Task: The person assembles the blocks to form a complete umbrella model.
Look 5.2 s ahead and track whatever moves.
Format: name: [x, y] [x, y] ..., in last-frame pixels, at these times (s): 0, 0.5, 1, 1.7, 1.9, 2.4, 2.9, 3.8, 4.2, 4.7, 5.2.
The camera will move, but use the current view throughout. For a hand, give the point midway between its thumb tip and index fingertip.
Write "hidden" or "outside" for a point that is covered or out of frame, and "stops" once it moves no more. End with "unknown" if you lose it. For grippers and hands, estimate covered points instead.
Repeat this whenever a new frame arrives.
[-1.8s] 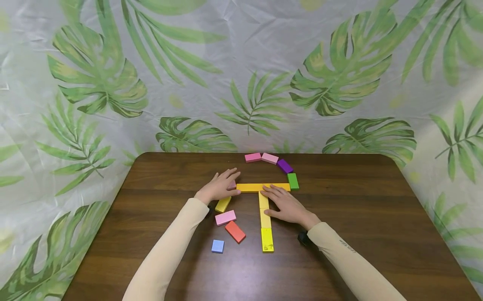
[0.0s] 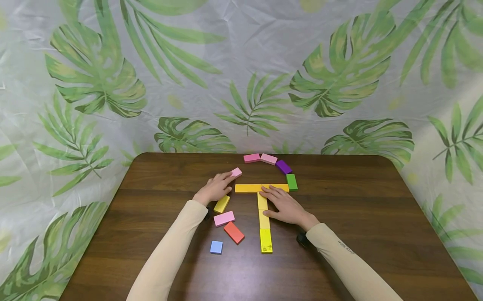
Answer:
pale yellow rectangular block: [222, 204] [222, 204] [222, 204] [222, 204] [222, 204] [222, 204] [222, 204] [222, 204] [222, 200] [225, 190] [230, 185]
left hand: [237, 181] [240, 177] [242, 173] [243, 172] [243, 173] [244, 173] [238, 180] [226, 207] [227, 203] [231, 193] [235, 188]

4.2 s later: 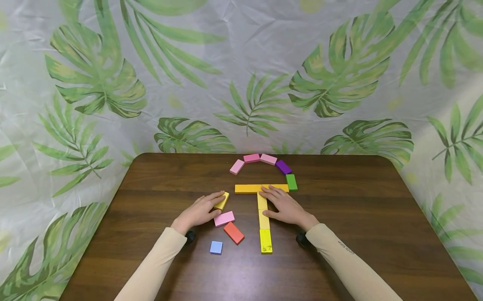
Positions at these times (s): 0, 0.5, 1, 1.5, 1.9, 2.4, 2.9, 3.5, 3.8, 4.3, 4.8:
pale yellow rectangular block: [222, 200] [225, 191] [229, 185] [230, 183] stops
left hand: [227, 203] [231, 193] [235, 188] [234, 188] [234, 188] [235, 187] [235, 187] [236, 188] [236, 188] [235, 190] [234, 210]

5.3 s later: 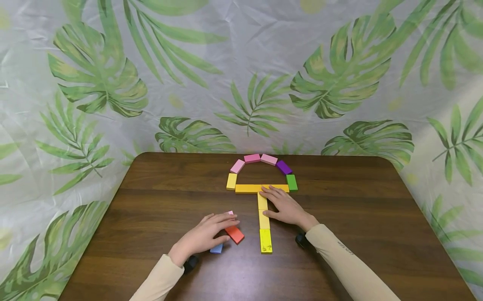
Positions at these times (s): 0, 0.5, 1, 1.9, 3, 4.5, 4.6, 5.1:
red rectangular block: [235, 233] [236, 234] [239, 239] [242, 248] [252, 261] [260, 265] stops
left hand: [238, 229] [240, 240] [243, 247] [244, 249] [256, 262] [264, 268] stops

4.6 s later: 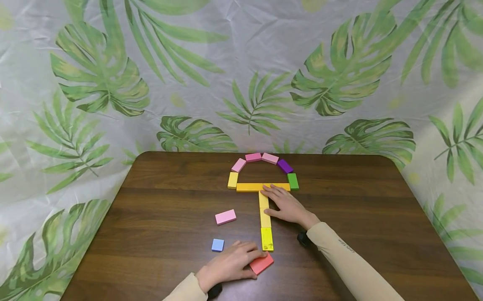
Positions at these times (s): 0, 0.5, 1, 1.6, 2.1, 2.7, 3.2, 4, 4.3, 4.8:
light pink rectangular block: [226, 217] [226, 217] [226, 217] [227, 216] [229, 217] [234, 227] [237, 247] [240, 262] stops
left hand: [266, 265] [265, 263] [242, 230] [234, 218] [234, 217] [240, 224] [243, 243] [245, 259] [254, 266] [259, 273]

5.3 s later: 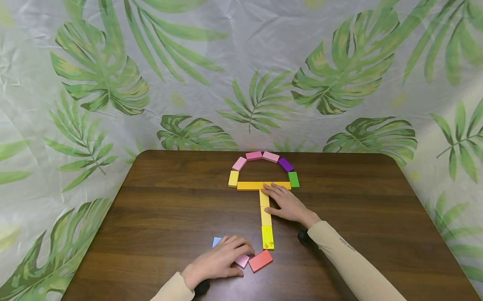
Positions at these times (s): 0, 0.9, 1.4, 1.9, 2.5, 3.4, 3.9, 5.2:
blue square block: [217, 242] [217, 242] [217, 242] [217, 242] [217, 242] [219, 243] [221, 243] [230, 241]
left hand: [253, 263] [246, 263] [245, 261] [232, 246] [238, 250] [229, 244] [229, 242] [237, 239]

